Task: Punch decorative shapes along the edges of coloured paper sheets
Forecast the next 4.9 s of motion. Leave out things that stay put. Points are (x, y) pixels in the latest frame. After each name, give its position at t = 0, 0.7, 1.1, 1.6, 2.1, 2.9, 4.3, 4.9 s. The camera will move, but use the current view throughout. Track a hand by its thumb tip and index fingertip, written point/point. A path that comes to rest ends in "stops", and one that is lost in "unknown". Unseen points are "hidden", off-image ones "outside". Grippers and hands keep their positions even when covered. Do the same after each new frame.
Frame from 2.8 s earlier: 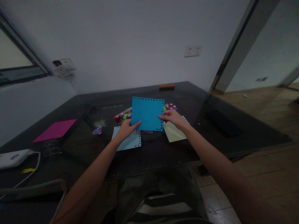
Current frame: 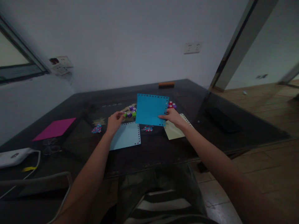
bright blue paper sheet: (152, 110) (152, 109) (152, 109) (152, 107) (150, 106) (151, 104) (151, 101) (147, 104)
purple craft punch: (129, 114) (129, 114) (128, 117) (127, 118) (128, 114) (145, 122) (149, 122) (149, 122)
left hand: (124, 115)/(124, 114) (130, 119)/(131, 112) (128, 119)/(129, 115) (129, 120)/(128, 117) (132, 116)/(132, 112) (147, 123)/(148, 121) stops

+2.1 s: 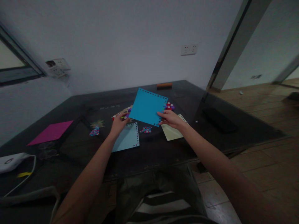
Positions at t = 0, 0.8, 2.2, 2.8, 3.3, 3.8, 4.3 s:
bright blue paper sheet: (148, 107) (149, 105) (149, 102) (145, 106) (146, 107) (136, 105) (137, 99)
purple craft punch: (126, 116) (143, 123) (146, 124) (147, 123) (148, 125) (144, 120) (149, 113)
left hand: (131, 118)/(130, 114) (146, 124)/(146, 123) (148, 125)/(147, 122) (147, 124)/(146, 123) (142, 119)/(145, 123) (140, 117)/(143, 117) (143, 112)/(147, 114)
right hand: (156, 113)/(157, 115) (156, 115)/(155, 113) (154, 114)/(155, 114) (152, 117)/(153, 117) (153, 117)/(156, 119) (151, 117)/(149, 114) (146, 114)/(147, 113)

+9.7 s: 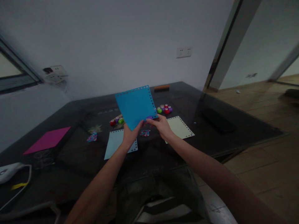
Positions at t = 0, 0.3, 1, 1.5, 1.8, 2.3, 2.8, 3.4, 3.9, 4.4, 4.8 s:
bright blue paper sheet: (137, 107) (137, 107) (133, 111) (133, 110) (133, 110) (135, 111) (135, 112) (138, 112) (141, 112) (144, 118) (147, 115)
left hand: (143, 121)/(141, 121) (143, 121)/(142, 121) (143, 122)/(141, 117) (142, 122)/(141, 118) (142, 122)/(141, 118) (143, 122)/(142, 119) (144, 122)/(142, 118) (146, 124)/(145, 123) (146, 124)/(145, 124) (145, 124)/(146, 129) (144, 123)/(147, 124)
right hand: (146, 120)/(148, 119) (146, 120)/(149, 119) (144, 122)/(146, 121) (144, 123)/(146, 120) (144, 123)/(146, 120) (144, 121)/(146, 120) (145, 124)/(152, 111) (147, 123)/(149, 119) (153, 122)/(153, 118) stops

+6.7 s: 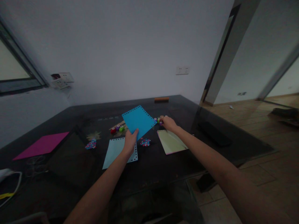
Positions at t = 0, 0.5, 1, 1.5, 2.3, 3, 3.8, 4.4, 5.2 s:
bright blue paper sheet: (139, 121) (143, 122) (155, 129) (161, 130) (176, 134) (176, 138) stops
left hand: (138, 129)/(137, 126) (140, 129)/(139, 127) (150, 134)/(150, 134) (153, 136)/(153, 137) (163, 141)/(167, 136) (171, 155)/(168, 144) (170, 154)/(171, 145) (170, 154)/(172, 147) (170, 154)/(171, 148)
right hand: (162, 125)/(160, 123) (160, 121)/(159, 119) (168, 124)/(166, 129) (169, 128)/(171, 129) (183, 131)/(183, 126) (182, 134)/(182, 128) (163, 130)/(162, 129) (161, 131)/(159, 131) (170, 125)/(169, 125)

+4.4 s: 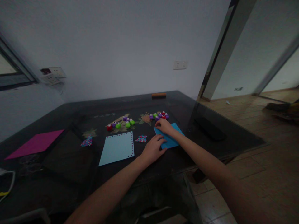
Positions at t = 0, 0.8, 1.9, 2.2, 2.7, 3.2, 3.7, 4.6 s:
left hand: (166, 149)/(168, 143) (166, 150)/(168, 143) (158, 138)/(160, 133) (119, 134)/(121, 132) (116, 146)/(116, 134) (117, 145)/(116, 134) (117, 145)/(116, 135) (113, 140)/(113, 131)
right hand: (158, 127)/(155, 127) (167, 121)/(166, 121) (166, 117)/(166, 117) (147, 125)/(145, 125) (128, 142)/(129, 133) stops

